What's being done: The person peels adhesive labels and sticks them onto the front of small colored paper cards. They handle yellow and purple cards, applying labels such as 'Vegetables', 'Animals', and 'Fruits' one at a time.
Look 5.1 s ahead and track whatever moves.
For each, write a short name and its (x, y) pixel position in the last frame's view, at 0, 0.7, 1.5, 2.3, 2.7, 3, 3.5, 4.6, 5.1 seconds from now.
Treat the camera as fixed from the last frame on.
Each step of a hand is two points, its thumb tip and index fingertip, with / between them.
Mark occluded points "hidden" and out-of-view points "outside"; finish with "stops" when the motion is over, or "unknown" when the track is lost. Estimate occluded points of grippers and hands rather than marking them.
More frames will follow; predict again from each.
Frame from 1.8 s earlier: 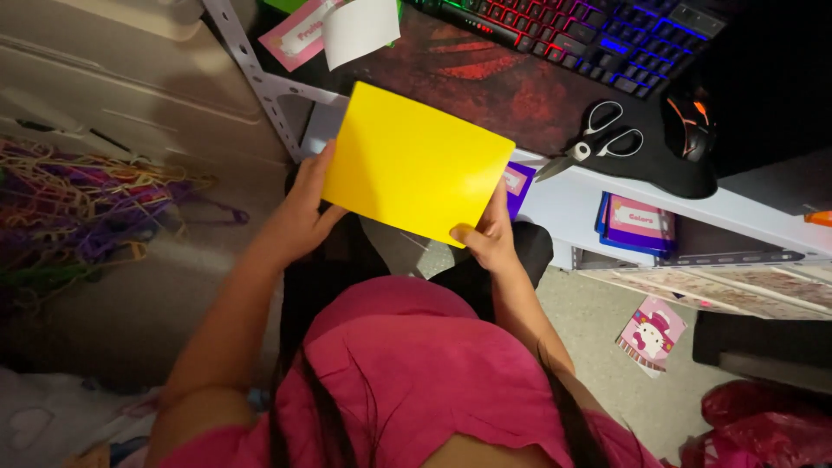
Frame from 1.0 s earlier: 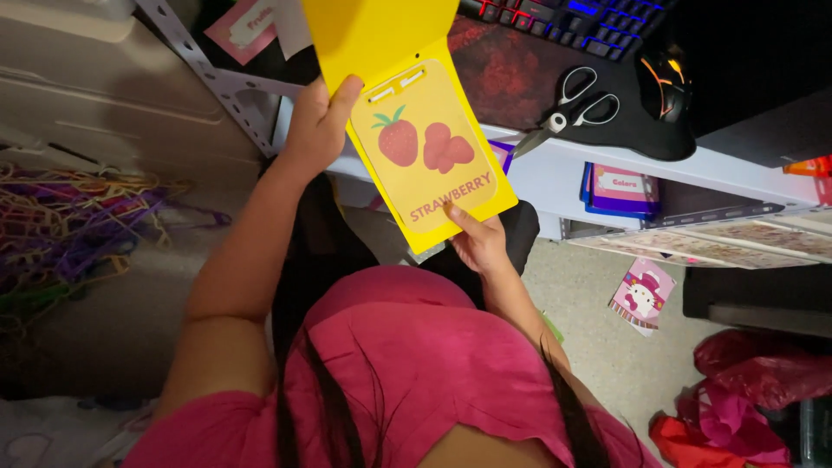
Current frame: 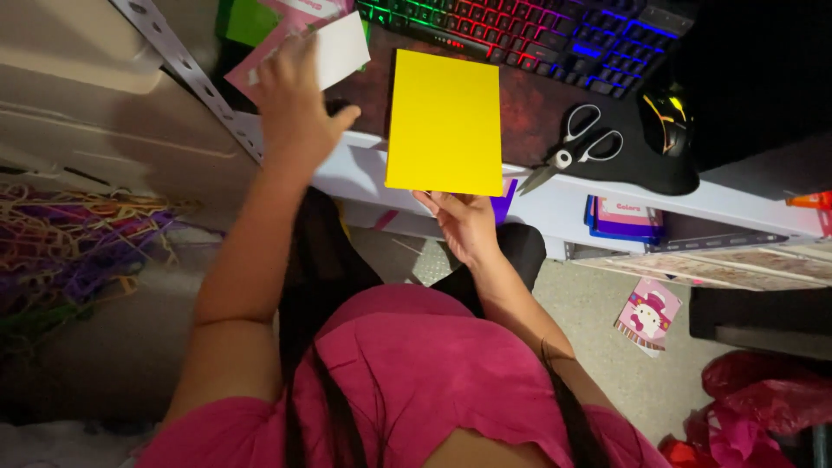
pink Fruits label: (255, 73) (335, 123) (443, 191) (452, 185) (457, 183) (459, 180) (461, 186) (136, 155) (409, 125)
white backing paper strip: hidden hidden hidden hidden hidden hidden hidden (271, 36) (271, 13)
left hand: (353, 103)/(315, 37) (246, 35)/outside (455, 216)/(463, 176) (466, 221)/(473, 210) (470, 222)/(479, 213) (469, 219)/(479, 213) (474, 218)/(475, 210) (99, 206)/(103, 203) (407, 155)/(410, 153)
right hand: (436, 192)/(443, 160) (415, 236)/(414, 226) (457, 207)/(455, 202) (477, 216)/(469, 210) (479, 217)/(470, 212) (479, 216)/(469, 212) (477, 211)/(472, 217) (302, 8)/(302, 6) (432, 142)/(428, 149)

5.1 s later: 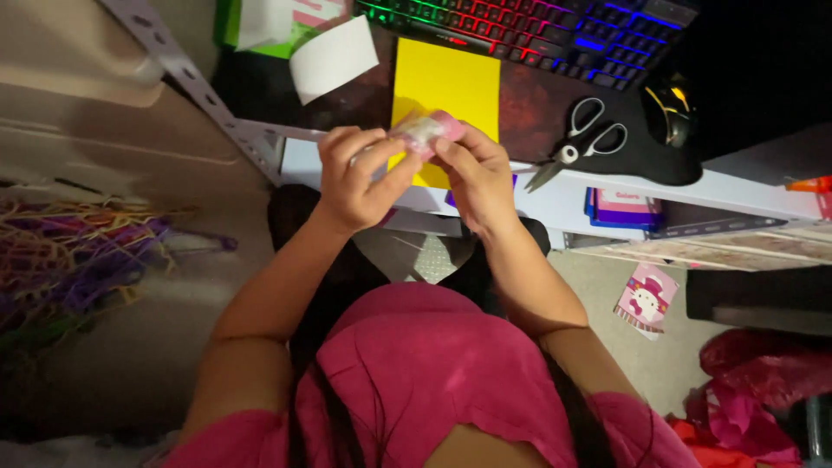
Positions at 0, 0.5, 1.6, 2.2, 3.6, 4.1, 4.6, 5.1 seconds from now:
pink Fruits label: (424, 133) (529, 104) (478, 139) (450, 86) (447, 93) (448, 93) (443, 85) (455, 88)
left hand: (415, 158)/(418, 156) (434, 190)/(440, 142) (434, 121)/(437, 99) (416, 69)/(401, 36) (421, 81)/(399, 32) (421, 78)/(412, 25) (454, 119)/(443, 72) (431, 127)/(390, 66)
right hand: (438, 143)/(434, 150) (544, 147)/(546, 146) (517, 157)/(516, 147) (483, 79)/(492, 105) (474, 91)/(493, 101) (486, 100)/(495, 77) (436, 125)/(446, 79) (428, 123)/(476, 79)

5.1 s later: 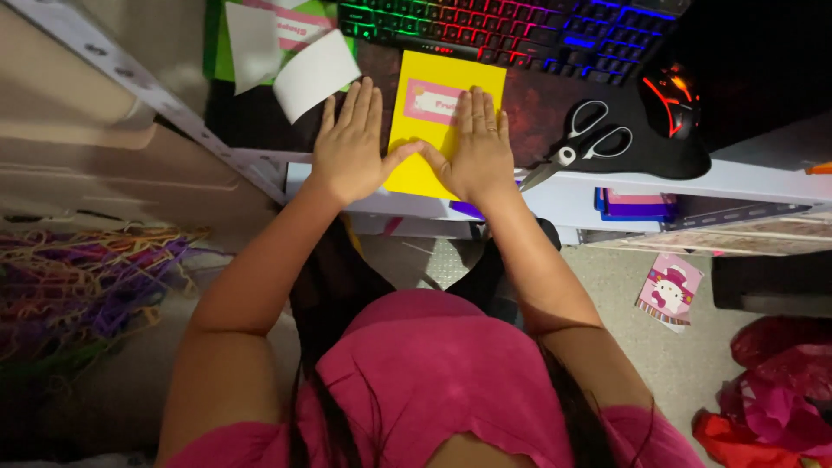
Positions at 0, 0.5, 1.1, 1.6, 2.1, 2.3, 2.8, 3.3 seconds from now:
yellow flashcard booklet: (445, 127) (421, 158) (394, 176) (419, 236) (472, 197) (472, 197) (479, 186) (479, 186)
pink Fruits label: (443, 104) (420, 135) (391, 154) (417, 224) (473, 179) (474, 181) (482, 168) (482, 168)
curled white backing paper: (316, 75) (316, 75) (316, 75) (316, 75) (298, 53) (252, 27) outside outside
white backing paper strip: (252, 45) (252, 45) (252, 45) (252, 45) (240, 26) (215, 23) hidden hidden
left hand: (420, 147)/(376, 88) (392, 172)/(373, 142) (357, 188)/(366, 181) (317, 145)/(313, 130) (304, 84)/(274, 45) (239, 61)/(233, 33) (302, 8)/outside outside
right hand: (418, 142)/(464, 93) (405, 186)/(405, 138) (413, 162)/(445, 124) (453, 245)/(452, 234) (498, 200)/(508, 185) (486, 207)/(494, 192) (486, 238)/(486, 231) (475, 233)/(474, 226)

